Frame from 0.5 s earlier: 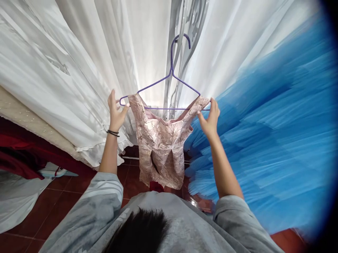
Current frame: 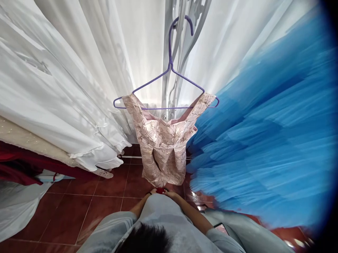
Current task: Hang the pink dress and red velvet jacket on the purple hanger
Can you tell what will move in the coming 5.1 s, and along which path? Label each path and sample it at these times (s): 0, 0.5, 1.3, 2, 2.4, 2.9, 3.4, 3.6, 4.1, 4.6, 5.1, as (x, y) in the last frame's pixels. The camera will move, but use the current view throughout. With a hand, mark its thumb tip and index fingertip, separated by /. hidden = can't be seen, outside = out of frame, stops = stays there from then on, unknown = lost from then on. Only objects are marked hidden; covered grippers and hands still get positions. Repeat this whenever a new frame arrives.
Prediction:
pink brocade dress: (164, 144) (164, 144) (164, 144) (164, 144) (164, 144) (164, 144) (164, 144) (164, 144) (164, 144) (165, 154) (167, 153)
red velvet jacket: (160, 188) (159, 188) (162, 173) (141, 167) (165, 173) (174, 174) (159, 163) (159, 173) (123, 172) (84, 136) (126, 125)

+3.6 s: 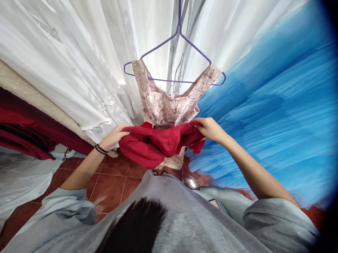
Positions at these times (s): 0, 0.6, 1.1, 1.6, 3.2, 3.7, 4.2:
pink brocade dress: (169, 114) (169, 114) (169, 119) (170, 117) (166, 145) stops
red velvet jacket: (163, 142) (131, 135) (97, 104) (132, 94) (144, 95) (171, 86) (172, 94)
left hand: (132, 131)/(134, 129) (86, 108)/(87, 109) (89, 35)/(84, 39) (140, 49)/(136, 52) (148, 54)/(134, 62) (155, 59)/(145, 69) (155, 61)/(148, 67)
right hand: (199, 124)/(189, 121) (167, 119)/(164, 113) (206, 71)/(198, 77) (201, 79)/(192, 83) unknown

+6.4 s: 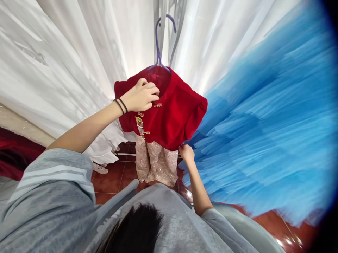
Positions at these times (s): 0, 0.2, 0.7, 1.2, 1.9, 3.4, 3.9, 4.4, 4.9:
red velvet jacket: (164, 111) (163, 109) (164, 109) (167, 110) (156, 113) (160, 115) (158, 114) (160, 113) (161, 112)
left hand: (153, 101)/(155, 101) (153, 99)/(155, 102) (164, 93)/(166, 92) (156, 82)/(156, 77) (111, 96)/(113, 99) (143, 124)/(139, 120) (146, 112)/(148, 114) (142, 104)/(139, 105) (142, 107)/(140, 105)
right hand: (177, 143)/(178, 146) (157, 131)/(164, 122) (156, 118)/(161, 104) (150, 112)/(147, 104) (148, 94)/(151, 90) (149, 105)/(148, 100) (145, 107)/(149, 106) (150, 85)/(156, 88) (180, 140)/(181, 140)

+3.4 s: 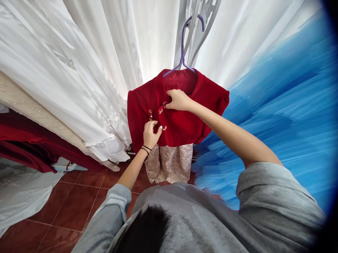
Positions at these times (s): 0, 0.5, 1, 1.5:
left hand: (159, 125)/(156, 121) (166, 113)/(166, 114) (159, 105)/(155, 105) (159, 108)/(157, 106)
right hand: (167, 105)/(166, 101) (166, 108)/(168, 106) (169, 86)/(175, 89) (196, 141)/(196, 142)

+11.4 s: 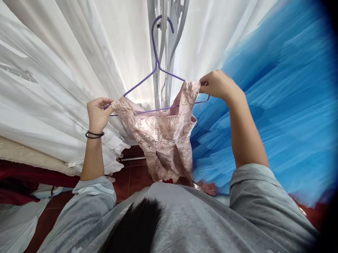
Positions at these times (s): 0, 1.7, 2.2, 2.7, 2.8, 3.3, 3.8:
red velvet jacket: (169, 181) hidden (161, 179) (159, 176) (162, 185) (156, 173) (163, 182)
left hand: (120, 104)/(115, 102) (134, 178)/(129, 173) unknown

